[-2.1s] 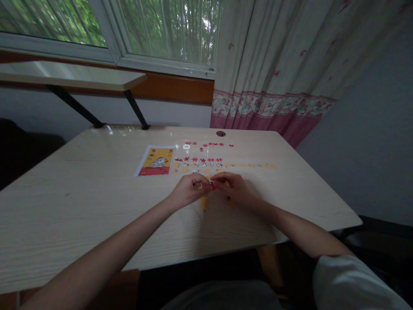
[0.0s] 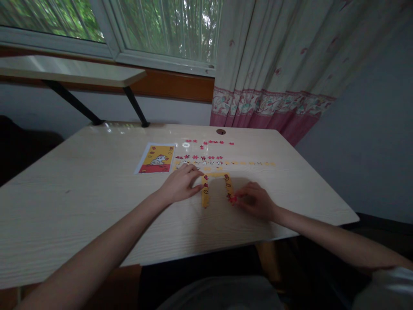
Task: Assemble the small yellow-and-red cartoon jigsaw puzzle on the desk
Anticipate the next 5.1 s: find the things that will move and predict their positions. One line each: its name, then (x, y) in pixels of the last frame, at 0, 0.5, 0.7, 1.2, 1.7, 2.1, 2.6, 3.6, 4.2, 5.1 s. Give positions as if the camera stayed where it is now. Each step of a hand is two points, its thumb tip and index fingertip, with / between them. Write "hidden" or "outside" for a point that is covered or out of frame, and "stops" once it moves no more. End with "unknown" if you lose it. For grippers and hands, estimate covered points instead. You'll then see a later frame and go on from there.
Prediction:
red jigsaw piece with yellow edge: (236, 199) (233, 205) stops
red jigsaw piece with dark marking: (201, 147) (201, 147) (201, 147) (201, 147) (201, 147) (201, 147) (201, 147) (202, 148) (208, 153) (213, 178)
left hand: (203, 186)/(204, 176) (202, 186)/(204, 177) (202, 186)/(205, 177) (202, 186)/(204, 178) (202, 186)/(204, 178) (201, 186)/(204, 178) (202, 187)/(204, 178) (200, 183)/(202, 178) (200, 179)/(202, 176) (209, 179)/(208, 184)
right hand: (236, 202)/(235, 197) (237, 210)/(234, 202) (237, 208)/(233, 204) (236, 208)/(233, 205) (236, 210)/(233, 208) (238, 208)/(235, 207) (237, 210)/(232, 208) (202, 148)/(202, 149) (211, 153)/(210, 154) (217, 179)/(218, 180)

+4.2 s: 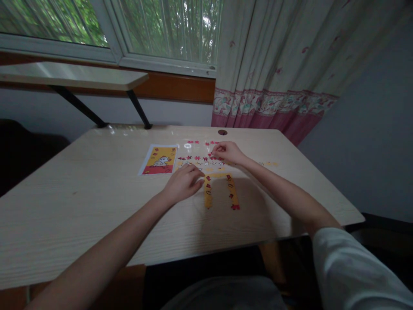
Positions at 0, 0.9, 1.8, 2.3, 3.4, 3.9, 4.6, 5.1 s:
red jigsaw piece with dark marking: (210, 154) (216, 179) (216, 182) (208, 210) stops
left hand: (203, 180)/(205, 177) (211, 179)/(210, 184) (210, 181)/(211, 182) (206, 195)/(207, 181) (205, 206)/(208, 180) (205, 206)/(208, 180) (205, 201)/(207, 178) (205, 202)/(208, 179)
right hand: (213, 154)/(213, 154) (219, 180)/(220, 181) (222, 183)/(222, 184) (214, 210)/(217, 211) (215, 209)/(216, 211) (214, 213)/(212, 212) (236, 196)/(229, 179) (235, 198)/(228, 180)

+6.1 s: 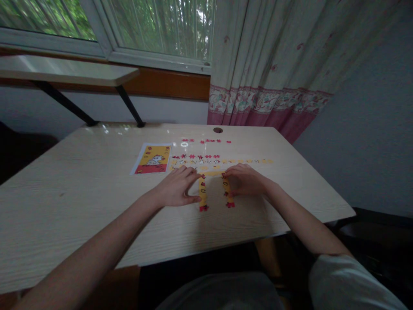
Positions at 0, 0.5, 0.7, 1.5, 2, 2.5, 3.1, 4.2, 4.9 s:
red jigsaw edge piece: (203, 142) (203, 142) (203, 142) (202, 142) (204, 147) (209, 172) (205, 178) (203, 215) (203, 214)
left hand: (200, 199)/(202, 178) (201, 193)/(202, 178) (200, 188)/(202, 178) (199, 183)/(201, 179) (199, 183)/(202, 178) (204, 179)/(206, 181) (205, 179)/(203, 184) (199, 203)/(203, 179) (202, 204)/(206, 179)
right hand: (230, 196)/(223, 178) (229, 180)/(229, 176) (227, 168)/(228, 167) (203, 143)/(203, 142) (205, 148)/(205, 147) (209, 173)/(209, 170) (210, 181)/(208, 175) (207, 219)/(204, 214) (229, 188)/(222, 176)

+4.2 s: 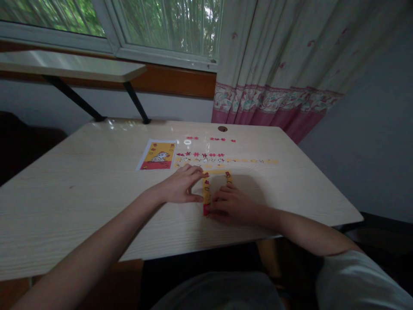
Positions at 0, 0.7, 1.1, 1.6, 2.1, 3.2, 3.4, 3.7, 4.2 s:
red jigsaw piece with black and yellow detail: (217, 139) (217, 139) (217, 139) (217, 139) (217, 139) (218, 141) (218, 140) (216, 143) (216, 181)
left hand: (202, 200)/(207, 177) (205, 202)/(209, 178) (206, 208)/(210, 179) (205, 209)/(210, 179) (205, 207)/(210, 179) (204, 196)/(207, 175) (205, 196)/(208, 176) (206, 189)/(209, 174) (212, 182)/(212, 184)
right hand: (210, 217)/(207, 212) (232, 187)/(226, 174) (230, 195)/(223, 174) (231, 195)/(223, 174) (230, 180)/(225, 170) (219, 143)/(218, 142) (220, 143)/(218, 142) (218, 144)/(216, 143) (217, 181)/(219, 181)

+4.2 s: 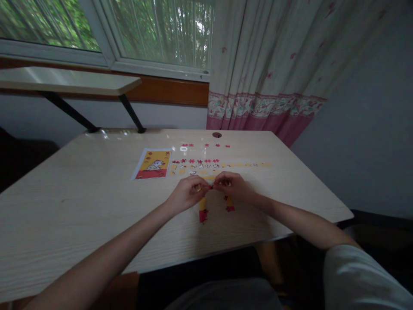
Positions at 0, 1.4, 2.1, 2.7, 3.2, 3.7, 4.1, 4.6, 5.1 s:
red jigsaw piece with black and yellow detail: (211, 187) (211, 186) (212, 191) (209, 182) (209, 183) (206, 227) (205, 227) stops
left hand: (207, 188)/(208, 191) (200, 183)/(202, 185) (204, 186)/(205, 190) (204, 181)/(205, 185) (205, 181)/(205, 186) (200, 211)/(206, 184) (201, 216)/(206, 187) (201, 222)/(206, 187) (201, 222)/(206, 186)
right hand: (213, 187)/(215, 187) (215, 187)/(210, 187) (214, 191)/(214, 192) (212, 183)/(213, 183) (212, 185)/(214, 184) (214, 227)/(215, 225) (212, 228)/(212, 227) (210, 227)/(210, 225) (213, 229)/(208, 227)

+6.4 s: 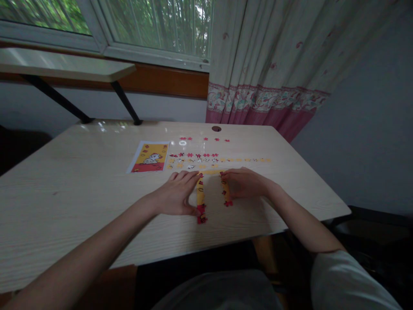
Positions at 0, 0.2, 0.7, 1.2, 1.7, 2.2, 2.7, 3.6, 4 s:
small red jigsaw piece: (217, 139) (217, 139) (217, 139) (217, 139) (217, 142) (206, 167) (203, 174) (223, 197) (230, 209)
left hand: (199, 214)/(203, 176) (199, 214)/(203, 176) (199, 210)/(202, 175) (198, 184)/(199, 177) (197, 183)/(199, 178) (197, 173)/(199, 173) (202, 176)/(200, 180) (197, 170)/(198, 172) (193, 175)/(195, 177)
right hand: (229, 198)/(221, 182) (230, 198)/(221, 182) (230, 190)/(223, 179) (226, 143)/(223, 144) (219, 144)/(219, 143) (207, 166)/(205, 166) (203, 170)/(203, 166) (226, 200)/(228, 195) (233, 212)/(233, 206)

